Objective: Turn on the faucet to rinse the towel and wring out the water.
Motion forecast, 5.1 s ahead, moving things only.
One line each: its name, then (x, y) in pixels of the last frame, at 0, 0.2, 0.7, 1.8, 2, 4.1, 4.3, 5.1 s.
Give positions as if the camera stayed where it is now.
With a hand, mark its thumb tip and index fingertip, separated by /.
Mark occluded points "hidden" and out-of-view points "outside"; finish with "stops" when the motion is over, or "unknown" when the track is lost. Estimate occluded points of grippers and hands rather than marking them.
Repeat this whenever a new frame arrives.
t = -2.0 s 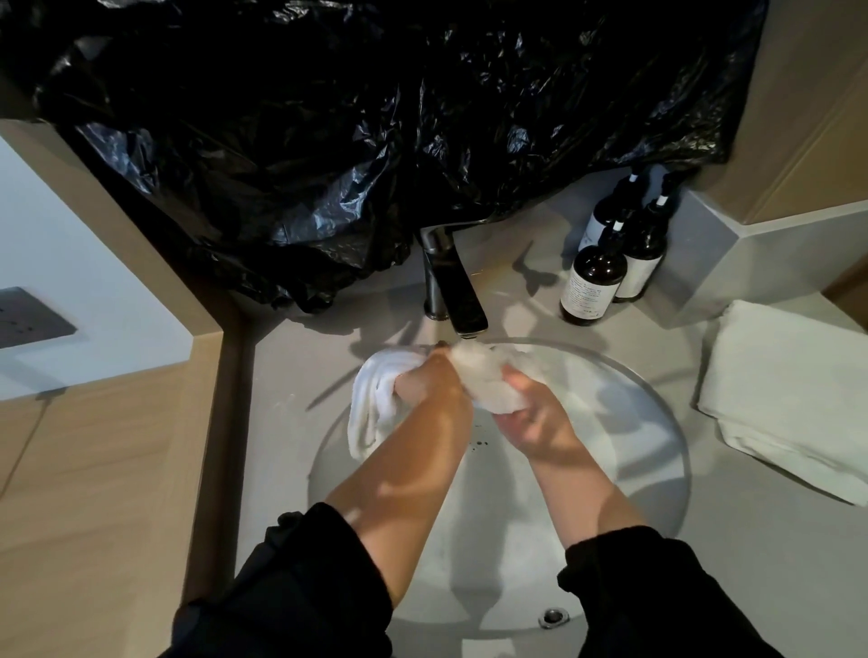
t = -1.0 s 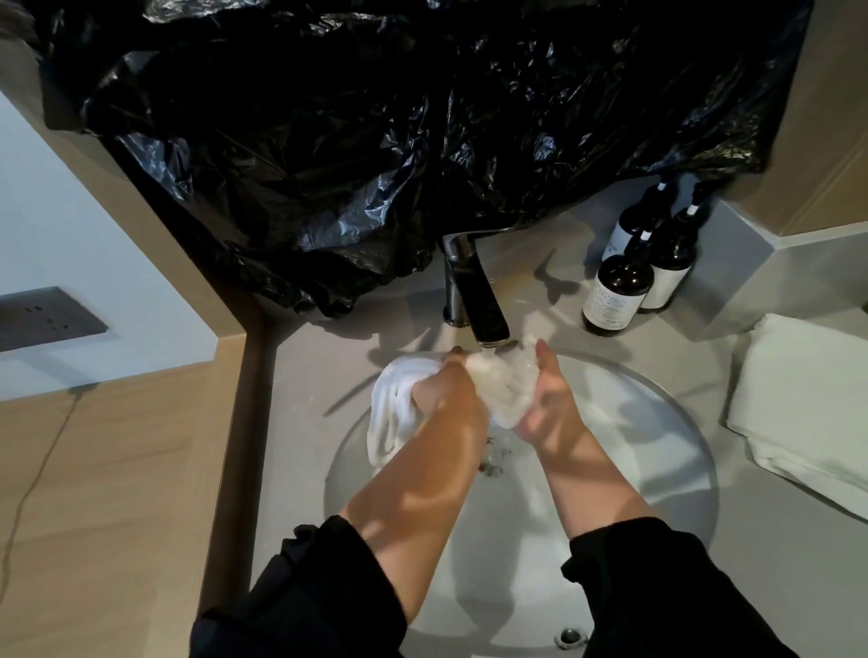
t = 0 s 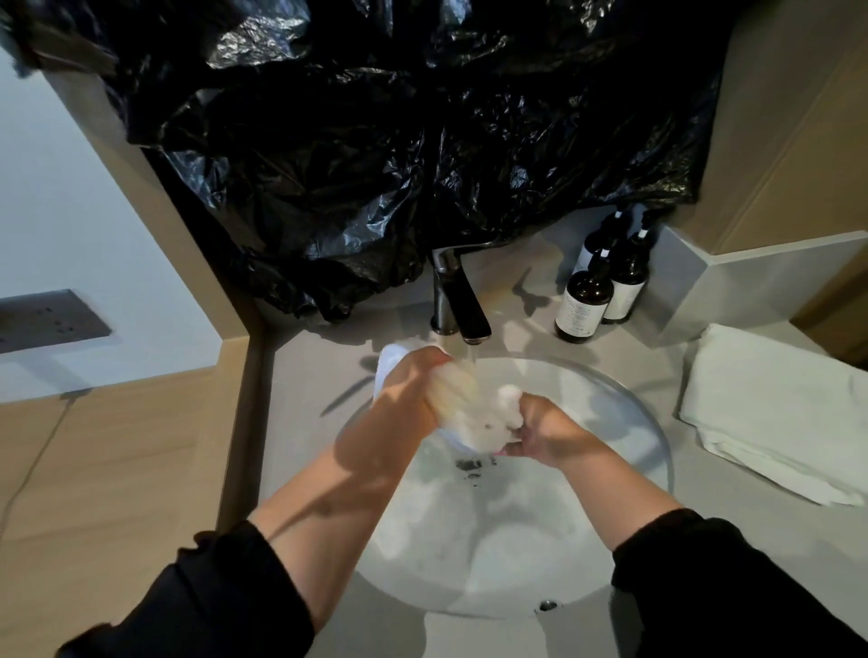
wet white towel with small label: (464, 400) (448, 427) (422, 430) (489, 374) (467, 392) (490, 411) (482, 407) (483, 413)
left hand: (454, 361)/(458, 365) (462, 385)/(469, 383) (457, 347)/(469, 386) (480, 340)/(491, 354) (471, 353)/(479, 361) (465, 370)/(476, 368) (448, 356)/(482, 370) (472, 365)/(459, 368)
right hand: (496, 401)/(480, 401) (490, 429)/(481, 439) (516, 386)/(471, 392) (562, 364)/(549, 357) (549, 375)/(521, 373) (507, 355)/(496, 369) (519, 360)/(501, 365) (508, 385)/(493, 382)

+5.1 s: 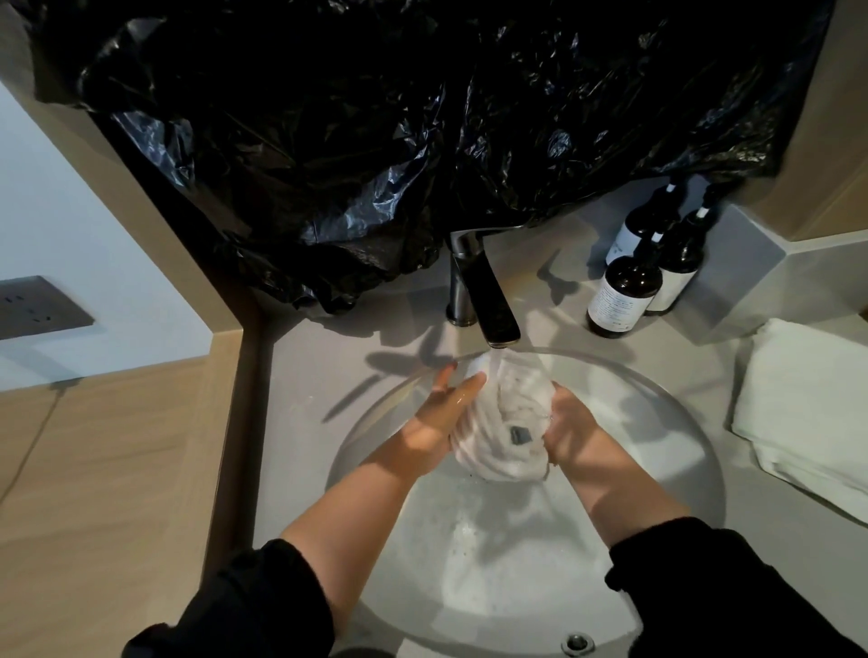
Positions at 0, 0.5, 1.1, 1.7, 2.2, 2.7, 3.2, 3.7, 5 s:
wet white towel with small label: (505, 418) (506, 417) (464, 431) (501, 393) (485, 420) (483, 418) (497, 419) (487, 430) (558, 408)
dark metal faucet lever: (484, 222) (484, 222) (484, 222) (484, 222) (484, 222) (484, 222) (484, 222) (489, 227) (500, 238)
left hand: (495, 369)/(478, 365) (482, 387)/(486, 387) (460, 369)/(475, 381) (496, 346)/(508, 383) (475, 369)/(478, 380) (468, 351)/(479, 371) (490, 361)/(502, 369) (491, 363)/(498, 383) (524, 392)/(546, 397)
right hand: (532, 385)/(516, 383) (527, 372)/(538, 368) (468, 365)/(477, 384) (521, 353)/(529, 371) (502, 362)/(481, 387) (499, 349)/(494, 377) (519, 344)/(522, 359) (560, 289)/(537, 214) (569, 476)/(584, 386)

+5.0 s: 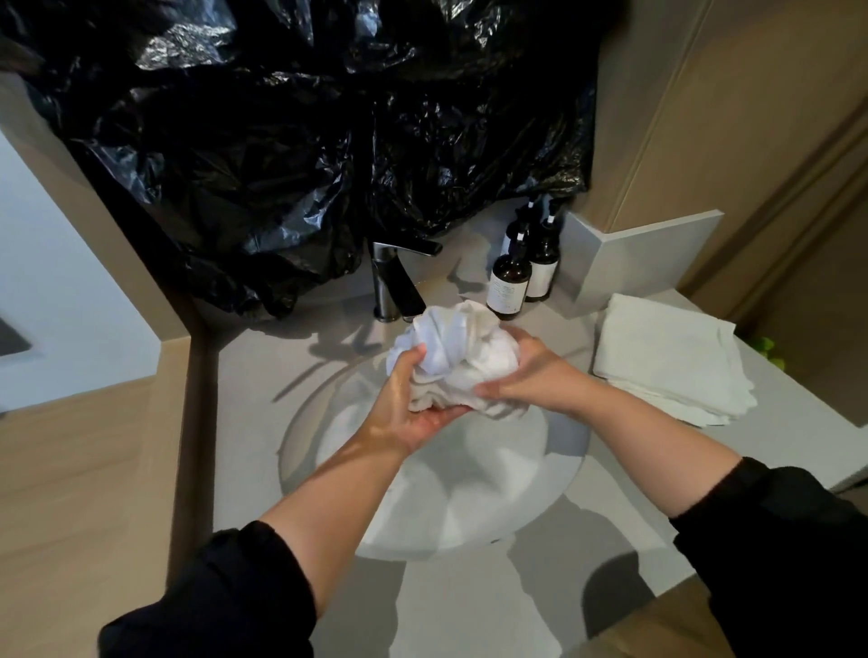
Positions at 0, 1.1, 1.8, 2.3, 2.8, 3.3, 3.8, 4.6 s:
wet white towel with small label: (457, 357) (502, 258) (483, 276) (451, 302) (461, 387) (444, 382) (409, 399) (433, 377)
left hand: (431, 347)/(451, 356) (486, 219)/(489, 221) (507, 315)/(464, 206) (450, 343)/(443, 312) (419, 376)/(417, 362) (398, 357)/(418, 347) (425, 394)/(434, 390) (386, 377)/(391, 367)
right hand: (465, 396)/(476, 341) (553, 256)/(533, 186) (499, 194)/(486, 180) (577, 157)/(517, 197) (494, 368)/(495, 404) (497, 431)/(482, 415) (486, 357)/(470, 329) (494, 362)/(445, 407)

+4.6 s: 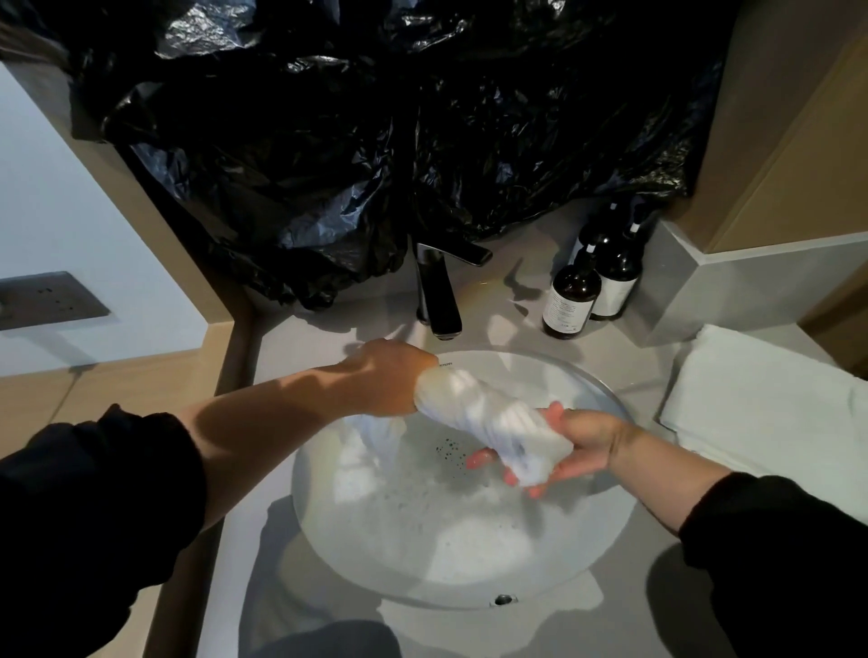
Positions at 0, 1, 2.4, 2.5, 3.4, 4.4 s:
wet white towel with small label: (458, 404) (458, 431) (449, 432) (456, 432) (523, 399) (562, 377)
left hand: (410, 394)/(419, 382) (467, 433)/(478, 426) (461, 447)/(481, 438) (470, 450)/(489, 441) (548, 347)/(542, 341) (567, 429)/(559, 425)
right hand: (525, 408)/(466, 443) (526, 346)/(511, 331) (528, 329)/(542, 336) (529, 328)/(541, 335) (528, 451)/(496, 432) (619, 431)/(613, 392)

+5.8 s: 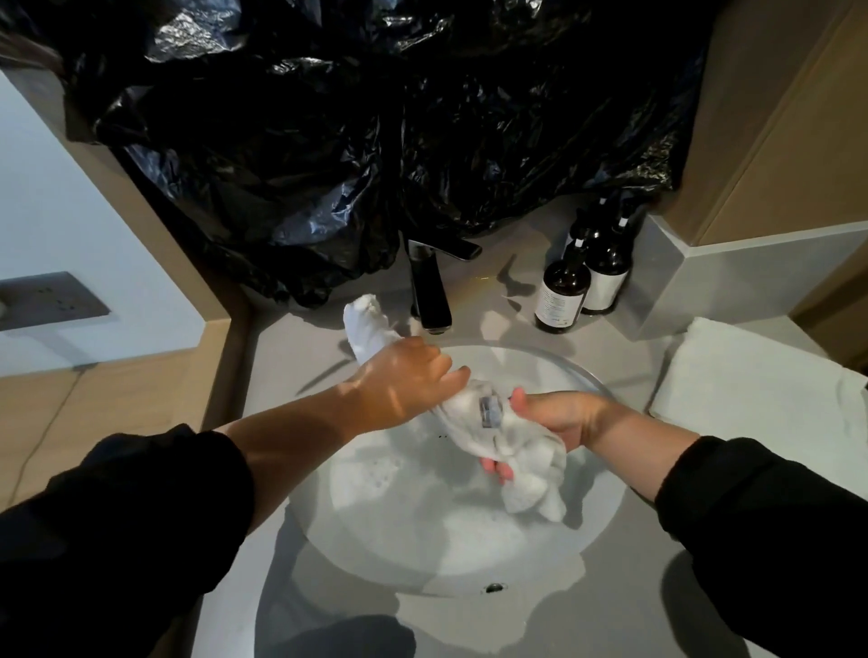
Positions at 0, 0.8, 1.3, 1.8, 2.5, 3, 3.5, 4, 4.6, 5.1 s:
wet white towel with small label: (465, 410) (470, 407) (491, 375) (466, 384) (431, 410) (476, 376) (485, 396) (449, 423) (440, 422) (493, 383)
left hand: (409, 377)/(451, 361) (444, 436)/(447, 424) (444, 393)/(462, 374) (433, 385)/(447, 360) (453, 416)/(470, 422) (448, 404)/(448, 394) (480, 434)/(472, 420) (469, 438)/(492, 437) (464, 436)/(483, 431) (469, 434)/(464, 420)
right hand: (486, 396)/(461, 444) (489, 416)/(488, 392) (556, 356)/(518, 388) (529, 330)/(505, 360) (511, 340)/(524, 348) (522, 363)/(501, 362) (531, 322)/(541, 331) (509, 335)/(522, 341) (516, 316)/(519, 332) (515, 303)/(511, 334)

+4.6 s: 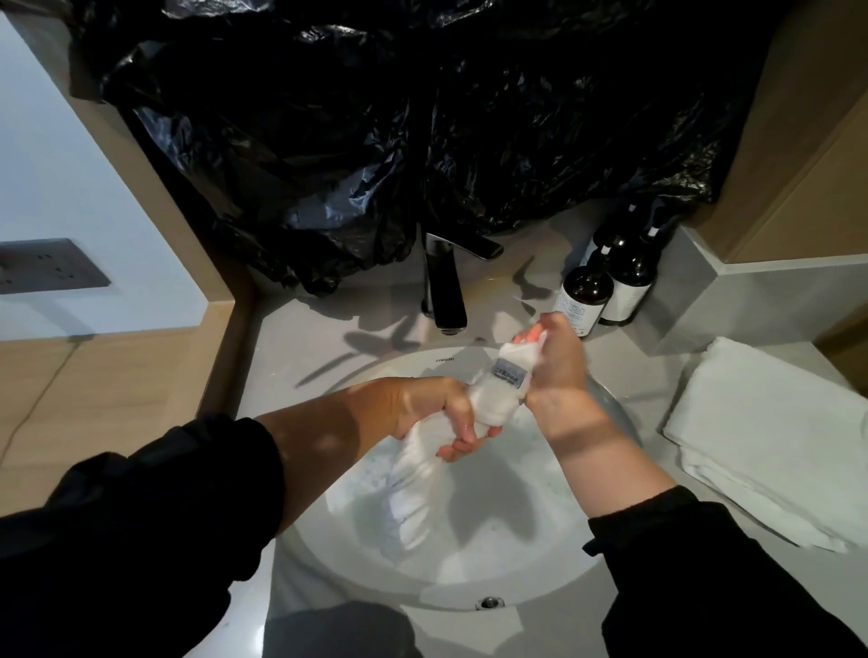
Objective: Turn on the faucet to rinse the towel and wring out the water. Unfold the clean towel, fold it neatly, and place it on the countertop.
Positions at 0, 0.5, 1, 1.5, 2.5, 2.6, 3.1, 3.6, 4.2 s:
wet white towel with small label: (448, 427) (504, 390) (469, 417) (462, 395) outside outside outside hidden hidden
left hand: (473, 445)/(492, 440) (476, 441)/(471, 426) (477, 451)/(494, 441) (499, 341)/(510, 382) outside unknown
right hand: (533, 322)/(537, 340) (534, 308)/(528, 341) (531, 315)/(543, 331) (551, 306)/(534, 317) unknown

